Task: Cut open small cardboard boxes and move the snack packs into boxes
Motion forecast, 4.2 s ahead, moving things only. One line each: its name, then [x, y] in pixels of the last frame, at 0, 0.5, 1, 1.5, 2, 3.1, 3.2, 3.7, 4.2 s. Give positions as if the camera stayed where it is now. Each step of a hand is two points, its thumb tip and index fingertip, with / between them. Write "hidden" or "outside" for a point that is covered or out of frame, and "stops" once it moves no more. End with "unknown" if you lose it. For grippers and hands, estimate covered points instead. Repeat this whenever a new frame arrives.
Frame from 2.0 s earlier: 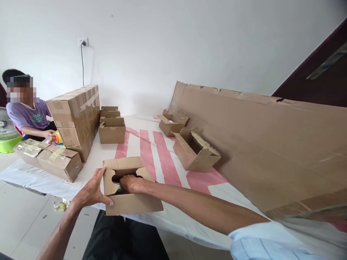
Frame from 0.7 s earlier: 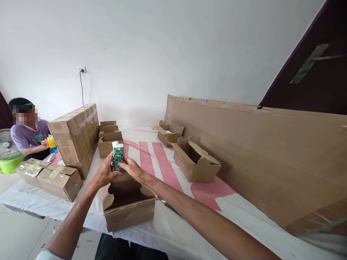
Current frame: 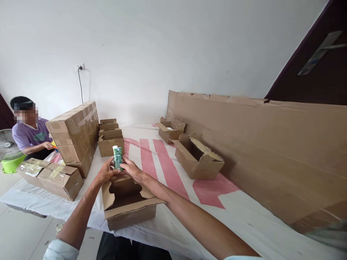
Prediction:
small cardboard box: [129, 201] [129, 201] [129, 201] [132, 204] [130, 175] [117, 147] [117, 146] [115, 145] [111, 147]
green utility knife: [176, 205] [176, 205] [176, 205] [176, 205] [176, 205] [183, 207] stops
left hand: [122, 171]/[121, 158] [122, 171]/[120, 158] [118, 163]/[115, 148] [106, 162]/[112, 157] [107, 146]/[109, 144] [115, 149]/[117, 146] [114, 147]/[116, 145] [112, 151]/[113, 142] [62, 193]/[75, 166]
right hand: [118, 165]/[114, 160] [119, 166]/[113, 159] [122, 166]/[118, 154] [143, 177]/[143, 175] [140, 158]/[141, 157] [188, 211]/[188, 206] [187, 209]/[187, 207] [186, 209]/[187, 208] [185, 211]/[186, 210]

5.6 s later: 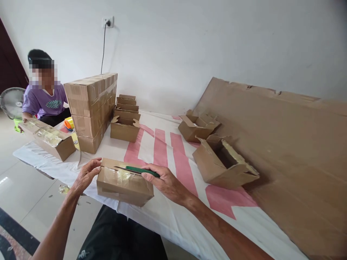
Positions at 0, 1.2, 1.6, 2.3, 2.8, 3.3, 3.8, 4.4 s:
green utility knife: [140, 170] [132, 169] [129, 167] [182, 169] [183, 196] hidden hidden [188, 203]
small taped cardboard box: [125, 183] [133, 186] [133, 185] [134, 183] [139, 186] [137, 187] [137, 187] [142, 191]
red rice cracker pack: hidden hidden hidden hidden [137, 179] [137, 179] [137, 179] [134, 187]
left hand: [102, 167]/[102, 167] [110, 178]/[109, 174] [110, 178]/[110, 173] [109, 176]/[113, 170] [114, 195]/[114, 157] [113, 194]/[115, 158] [113, 196]/[115, 160] [116, 208]/[117, 163]
right hand: [142, 172]/[139, 174] [135, 170]/[135, 175] [133, 169]/[138, 176] [183, 171]/[187, 176] [185, 196]/[183, 191] [139, 186]/[140, 184] [152, 178]/[148, 176] [141, 173]/[144, 180]

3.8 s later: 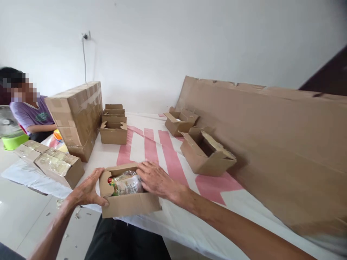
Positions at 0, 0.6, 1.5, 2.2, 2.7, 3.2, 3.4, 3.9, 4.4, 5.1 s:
small taped cardboard box: [129, 192] [138, 191] [145, 188] [139, 182] [138, 180] stops
red rice cracker pack: [126, 183] [124, 192] [134, 174] [135, 138] [133, 137] [126, 132] [126, 132] [134, 141] [118, 120] [124, 131]
left hand: [107, 205]/[106, 167] [110, 217]/[109, 170] [118, 189]/[118, 160] [116, 169]/[116, 150] [110, 148]/[114, 136] [116, 151]/[109, 141] [113, 150]/[104, 126] [116, 137]/[114, 111] [113, 129]/[106, 129] [117, 144]/[113, 143]
right hand: [143, 180]/[140, 179] [131, 177]/[135, 184] [143, 157]/[144, 164] [151, 127]/[152, 133] [144, 125]/[139, 117] [138, 129]/[132, 125] [136, 130]/[134, 127] [133, 129]/[126, 128] [133, 114]/[136, 107] [133, 125]/[132, 130]

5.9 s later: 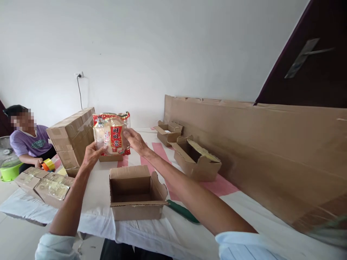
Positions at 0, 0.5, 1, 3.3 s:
small taped cardboard box: [137, 195] [137, 195] [139, 191] [132, 187]
red rice cracker pack: [112, 134] [115, 140] hidden [113, 147]
right hand: [122, 132]/[120, 133] [143, 162]/[141, 160] [155, 172]/[149, 168] [158, 187]/[151, 184]

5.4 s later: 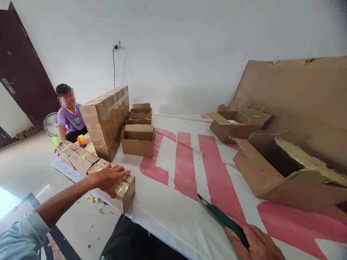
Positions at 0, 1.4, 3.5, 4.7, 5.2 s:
green utility knife: hidden [155, 181] [218, 186] [216, 217] [216, 217]
small taped cardboard box: [115, 186] [140, 190] [150, 190] [153, 189] [154, 187]
left hand: [119, 202]/[133, 173] [126, 185]/[129, 180] [125, 184]/[131, 180] [129, 188]/[139, 169] [131, 189]/[137, 166]

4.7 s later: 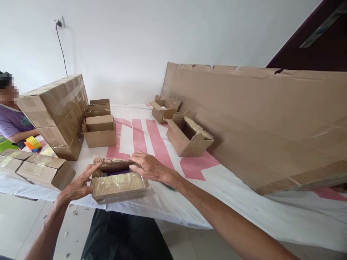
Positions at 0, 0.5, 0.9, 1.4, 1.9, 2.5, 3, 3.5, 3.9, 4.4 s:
small taped cardboard box: [119, 181] [120, 179] [118, 185] [117, 183] [120, 185] [121, 183] [119, 183] [119, 184] [115, 186] [123, 191]
purple soft pack: [117, 173] [117, 173] [117, 173] [117, 173] [117, 173] [117, 173] [106, 183] [104, 184] [102, 184] [112, 174]
left hand: [98, 187]/[105, 164] [100, 187]/[103, 162] [105, 194]/[102, 161] [104, 202]/[100, 164] [105, 205]/[102, 165] [104, 199]/[103, 164] [106, 202]/[101, 165] [107, 204]/[102, 166] [103, 201]/[101, 166] [100, 179]/[97, 155]
right hand: [131, 165]/[130, 167] [132, 154]/[129, 149] [127, 203]/[129, 201] [124, 196]/[124, 192] [141, 177]/[143, 181] [145, 173]/[147, 181] [122, 182]/[128, 180] unknown

